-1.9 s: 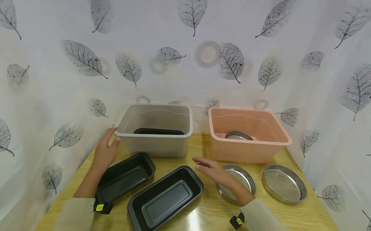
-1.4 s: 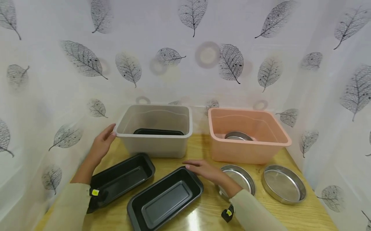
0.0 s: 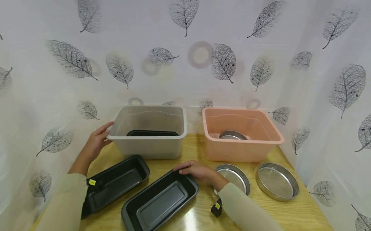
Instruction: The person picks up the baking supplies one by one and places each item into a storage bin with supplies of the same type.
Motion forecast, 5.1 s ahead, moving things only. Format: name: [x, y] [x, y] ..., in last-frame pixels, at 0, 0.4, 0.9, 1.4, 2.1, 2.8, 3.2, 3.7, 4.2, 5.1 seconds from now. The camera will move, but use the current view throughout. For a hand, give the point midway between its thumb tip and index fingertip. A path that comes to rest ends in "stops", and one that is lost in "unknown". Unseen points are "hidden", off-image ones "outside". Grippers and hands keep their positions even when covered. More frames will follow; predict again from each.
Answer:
black rectangular loaf pan: [161, 201] [161, 200] [165, 198] [169, 191] [165, 168] [163, 142] [160, 128] [152, 123] [150, 121] [141, 126]
right hand: [175, 172] [177, 171] [183, 171] [189, 166] [192, 147] [193, 127] [190, 116] [182, 109] [177, 107] [164, 111]

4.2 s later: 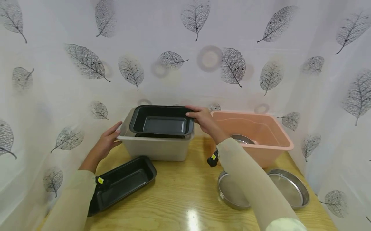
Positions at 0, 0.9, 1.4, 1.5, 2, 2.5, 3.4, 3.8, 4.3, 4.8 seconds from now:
black rectangular loaf pan: [162, 121] [153, 125] [152, 128] [152, 128] [151, 130] [153, 136] stops
right hand: [185, 109] [172, 113] [170, 116] [170, 116] [170, 120] [170, 120] [163, 118] [156, 133] [154, 153] [150, 161]

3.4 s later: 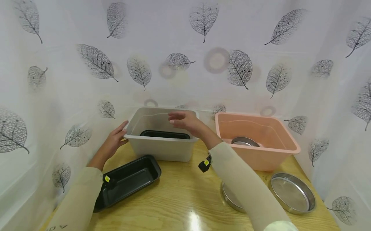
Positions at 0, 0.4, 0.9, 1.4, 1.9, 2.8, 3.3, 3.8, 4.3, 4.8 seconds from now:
right hand: [169, 118] [163, 132] [160, 152] [156, 160] [150, 159] [146, 160] [146, 162] [146, 164] [148, 166] [153, 166]

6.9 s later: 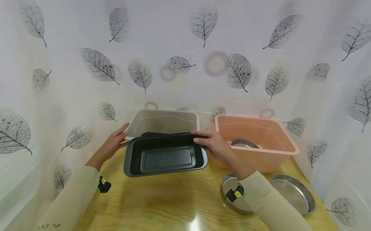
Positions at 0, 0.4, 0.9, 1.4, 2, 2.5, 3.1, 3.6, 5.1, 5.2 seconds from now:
black rectangular loaf pan: [166, 155] [171, 138] [175, 126] [171, 125] [165, 128] [162, 129] [162, 131] [165, 137] stops
right hand: [191, 137] [197, 124] [199, 115] [193, 112] [183, 115] [178, 117] [176, 120] [178, 117] [226, 113] [232, 113]

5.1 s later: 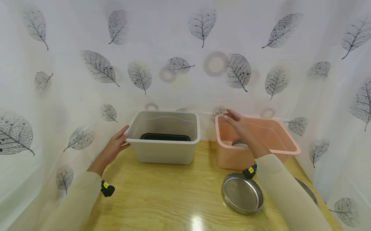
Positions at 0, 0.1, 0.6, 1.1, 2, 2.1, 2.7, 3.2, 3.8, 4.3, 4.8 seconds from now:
left hand: [126, 130] [126, 130] [126, 130] [126, 130] [121, 131] [119, 132] [136, 147] [170, 163] [203, 169] [221, 175] [232, 179]
right hand: [226, 113] [231, 112] [261, 113] [286, 121] [290, 135] [290, 136] [291, 137] [292, 137] [296, 141] stops

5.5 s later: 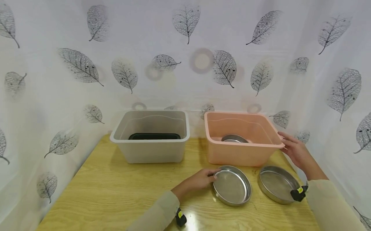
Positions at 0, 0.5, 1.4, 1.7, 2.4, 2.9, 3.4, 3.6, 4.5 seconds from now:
round steel pan: [232, 185] [232, 182] [244, 166] [246, 160] [247, 136] [244, 126] [243, 127] [243, 130] [238, 136]
left hand: [220, 173] [219, 172] [227, 155] [228, 149] [231, 126] [231, 117] [233, 118] [234, 121] [236, 127]

